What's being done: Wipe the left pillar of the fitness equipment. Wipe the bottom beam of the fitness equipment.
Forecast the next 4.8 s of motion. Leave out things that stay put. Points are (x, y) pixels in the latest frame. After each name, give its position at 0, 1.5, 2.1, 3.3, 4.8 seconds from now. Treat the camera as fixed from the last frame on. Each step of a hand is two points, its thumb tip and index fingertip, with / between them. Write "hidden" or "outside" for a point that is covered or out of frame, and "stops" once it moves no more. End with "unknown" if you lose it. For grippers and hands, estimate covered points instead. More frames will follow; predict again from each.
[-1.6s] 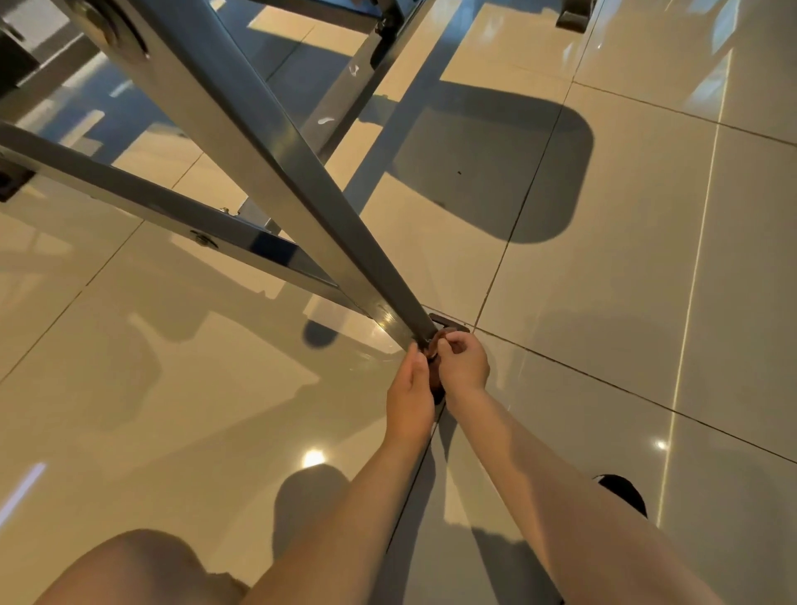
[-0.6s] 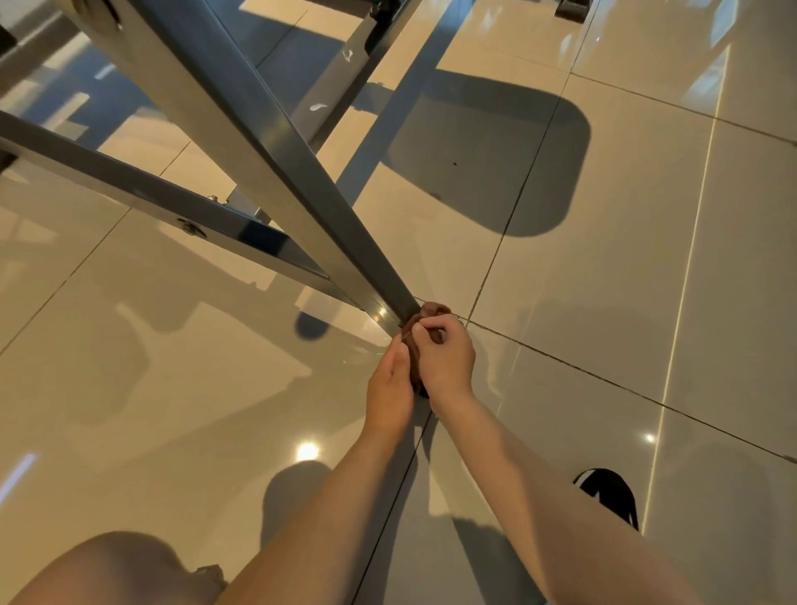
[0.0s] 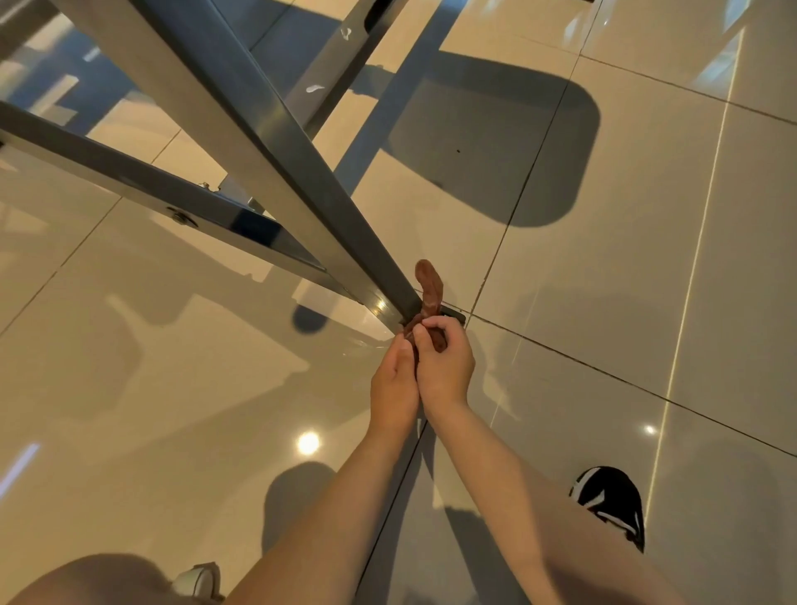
brown rag: (428, 312) (426, 178) hidden (319, 27) (307, 69)
left hand: (406, 341)/(428, 331) (401, 155)/(382, 143) unknown
right hand: (423, 330)/(422, 324) (437, 139)/(420, 123) unknown

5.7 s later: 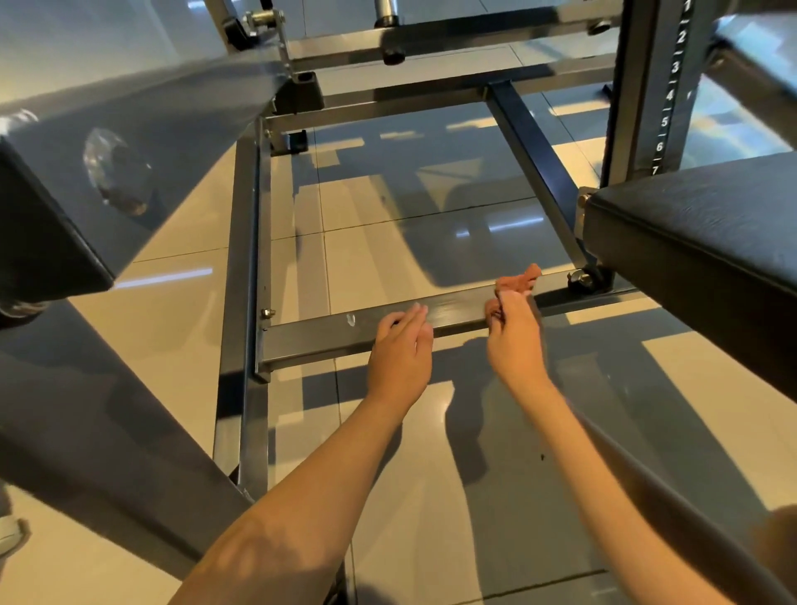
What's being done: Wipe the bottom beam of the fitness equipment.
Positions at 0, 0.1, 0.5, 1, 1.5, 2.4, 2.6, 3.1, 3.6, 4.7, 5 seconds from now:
brown rag: (514, 288) (462, 292) (470, 293) (462, 312) (483, 297) (352, 337) (325, 320) (334, 335) (363, 327) (484, 300) (375, 306)
left hand: (422, 323)/(421, 304) (438, 322)/(438, 304) (437, 317)/(438, 299) (445, 321)/(443, 300) (429, 336)/(429, 312) (319, 362)/(317, 342) (317, 359)/(315, 339) (314, 359)/(314, 339) (319, 355)/(316, 336) (426, 319)/(422, 304) (359, 337)/(352, 321)
right hand: (479, 320)/(486, 317) (457, 324)/(447, 318) (466, 308)/(460, 299) (473, 311)/(460, 296) (475, 320)/(476, 300) (363, 334)/(352, 309) (327, 352)/(320, 337) (351, 348)/(333, 324) (371, 321)/(367, 307) (489, 321)/(480, 306) (369, 337)/(360, 314)

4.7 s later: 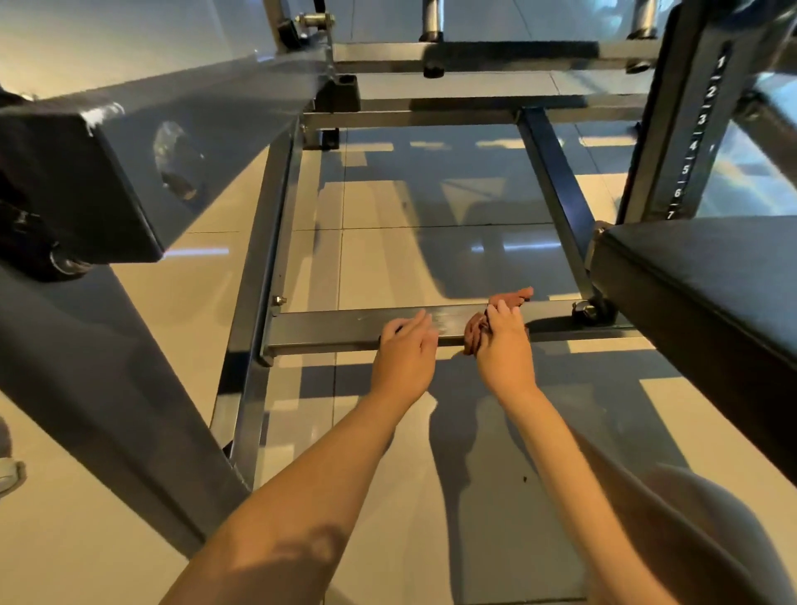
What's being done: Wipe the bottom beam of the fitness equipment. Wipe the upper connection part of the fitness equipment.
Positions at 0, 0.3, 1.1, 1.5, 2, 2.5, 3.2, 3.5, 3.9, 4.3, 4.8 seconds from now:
brown rag: (488, 317) (382, 308) (327, 257) outside hidden hidden hidden hidden hidden hidden hidden
left hand: (429, 328)/(427, 313) (363, 336)/(359, 319) (327, 258)/(325, 221) outside unknown
right hand: (490, 338)/(484, 322) (373, 337)/(367, 314) (350, 257)/(324, 232) outside unknown

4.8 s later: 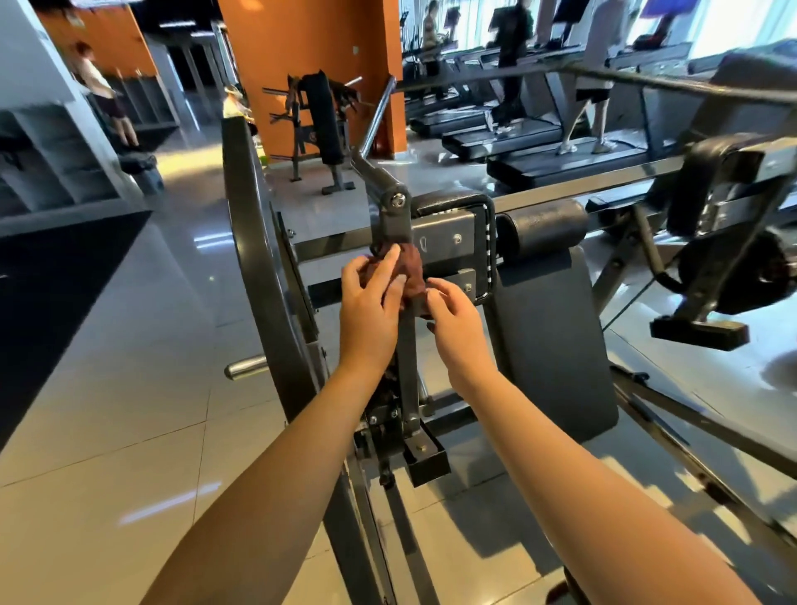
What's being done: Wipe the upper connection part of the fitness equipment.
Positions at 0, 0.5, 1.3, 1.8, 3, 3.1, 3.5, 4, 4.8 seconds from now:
brown rag: (401, 269) (399, 262) (426, 269) (423, 278) (419, 307) (420, 272) (415, 288) (408, 273) (542, 456)
left hand: (400, 280)/(397, 253) (398, 272)/(395, 242) (398, 289)/(391, 252) (403, 286)/(395, 253) (400, 297)/(387, 265) (396, 299)/(386, 270) (392, 305)/(398, 289) (390, 312)/(397, 296) (530, 427)/(531, 423)
right hand: (429, 291)/(421, 280) (425, 295)/(419, 278) (434, 270)/(436, 244) (435, 277)/(433, 249) (438, 301)/(429, 276) (439, 273)/(435, 245) (426, 287)/(425, 260) (420, 279)/(417, 253) (563, 456)/(561, 436)

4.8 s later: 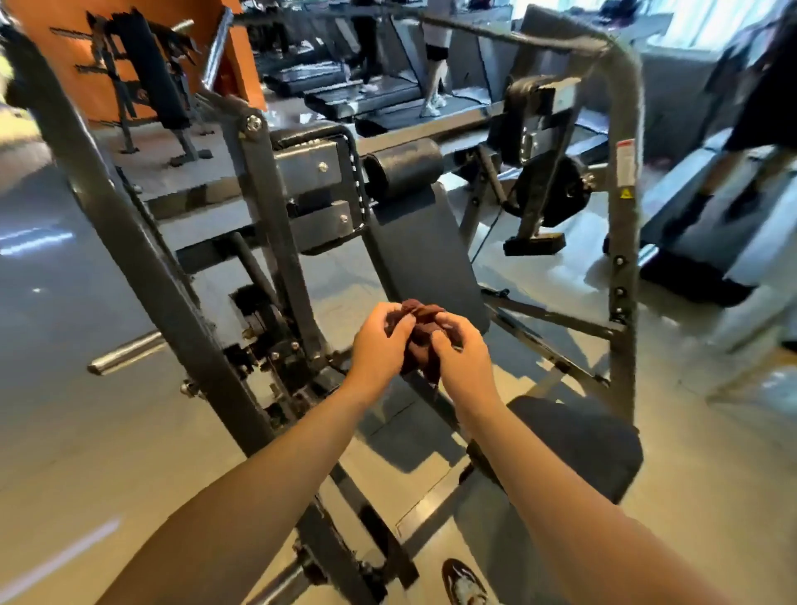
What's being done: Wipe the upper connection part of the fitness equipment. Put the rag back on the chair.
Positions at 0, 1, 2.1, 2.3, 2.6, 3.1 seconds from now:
brown rag: (422, 336) outside outside outside outside outside
left hand: (409, 316)/(410, 312) outside outside outside outside outside
right hand: (437, 331)/(434, 317) outside outside outside outside outside

